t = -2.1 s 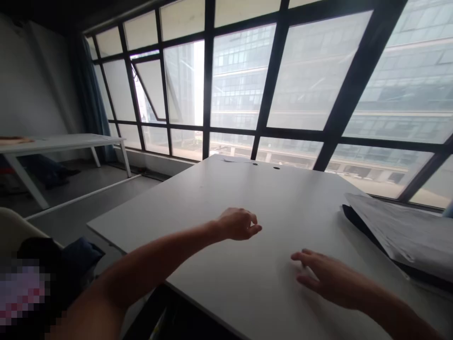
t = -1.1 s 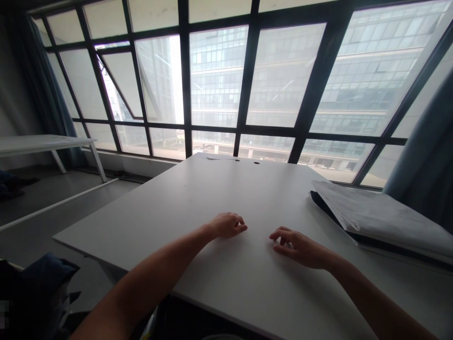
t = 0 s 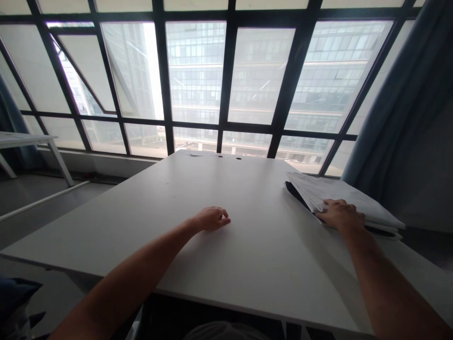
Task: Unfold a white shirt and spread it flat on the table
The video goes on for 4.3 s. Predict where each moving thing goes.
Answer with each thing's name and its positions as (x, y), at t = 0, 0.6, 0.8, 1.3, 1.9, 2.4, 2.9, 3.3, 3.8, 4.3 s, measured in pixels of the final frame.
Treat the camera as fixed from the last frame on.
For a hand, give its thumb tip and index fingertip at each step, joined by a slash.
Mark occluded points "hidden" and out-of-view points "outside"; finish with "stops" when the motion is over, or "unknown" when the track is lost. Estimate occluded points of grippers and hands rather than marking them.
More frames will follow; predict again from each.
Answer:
white button-up shirt: (294, 182) (275, 185) (247, 215) (241, 208) (235, 206) (235, 206) (236, 205) (236, 200) (227, 229) (240, 258)
left hand: (229, 220)/(228, 220) (226, 197)/(228, 202) (224, 200)/(216, 196) (214, 205)/(215, 194) (209, 201)/(211, 191) (210, 203)/(211, 193) (210, 203)/(211, 193) (211, 194)/(213, 184) (200, 191)/(204, 192) (238, 226)/(235, 228)

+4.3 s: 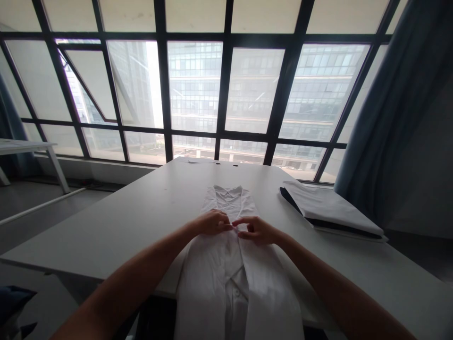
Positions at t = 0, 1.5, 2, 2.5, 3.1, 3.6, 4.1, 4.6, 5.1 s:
white button-up shirt: (234, 257) (232, 254) (233, 243) (233, 245) (236, 245) (234, 243) (227, 226) (226, 219) (226, 218)
left hand: (233, 229)/(230, 231) (209, 211)/(211, 207) (153, 177)/(144, 172) unknown
right hand: (238, 235)/(232, 227) (245, 241)/(245, 240) (314, 195)/(321, 192) (249, 237)/(256, 243) (282, 233)/(299, 241) (283, 237)/(276, 228) (273, 238)/(264, 225) (268, 238)/(260, 221) (268, 239)/(260, 221)

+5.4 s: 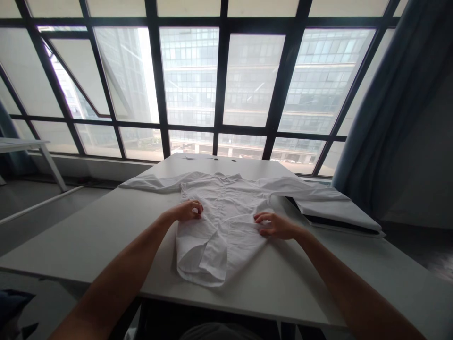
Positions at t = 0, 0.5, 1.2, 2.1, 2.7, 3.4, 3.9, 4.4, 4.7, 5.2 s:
white button-up shirt: (222, 216) (230, 223) (232, 224) (226, 212) (226, 206) (228, 210) stops
left hand: (203, 216)/(199, 214) (165, 184)/(173, 187) (212, 198)/(209, 200) (217, 175)/(215, 177) (215, 170)/(214, 175) (216, 180)/(214, 179) (216, 174)/(215, 175) (216, 172)/(213, 175) (217, 173)/(212, 177) (212, 169)/(205, 174)
right hand: (259, 232)/(255, 224) (298, 218)/(295, 218) (259, 216)/(260, 216) (234, 174)/(237, 172) (235, 167)/(236, 173) (231, 179)/(236, 179) (235, 171)/(239, 175) (235, 168)/(237, 174) (233, 172)/(234, 172) (236, 171)/(237, 170)

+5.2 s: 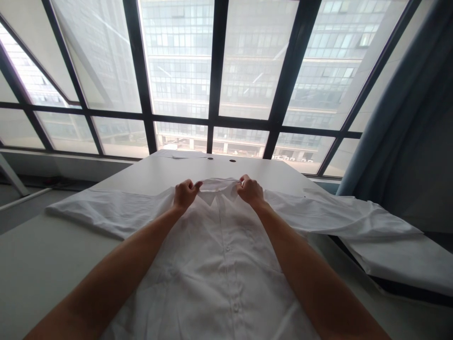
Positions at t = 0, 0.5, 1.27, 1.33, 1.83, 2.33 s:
left hand: (201, 182)/(191, 191) (209, 188)/(202, 178) (224, 216)/(225, 216) (224, 218)/(225, 217) (222, 218)/(224, 219) (220, 212)/(221, 213)
right hand: (239, 185)/(240, 181) (234, 181)/(237, 174) (225, 218)/(226, 220) (225, 219)/(227, 220) (228, 220)/(229, 222) (224, 215)/(228, 217)

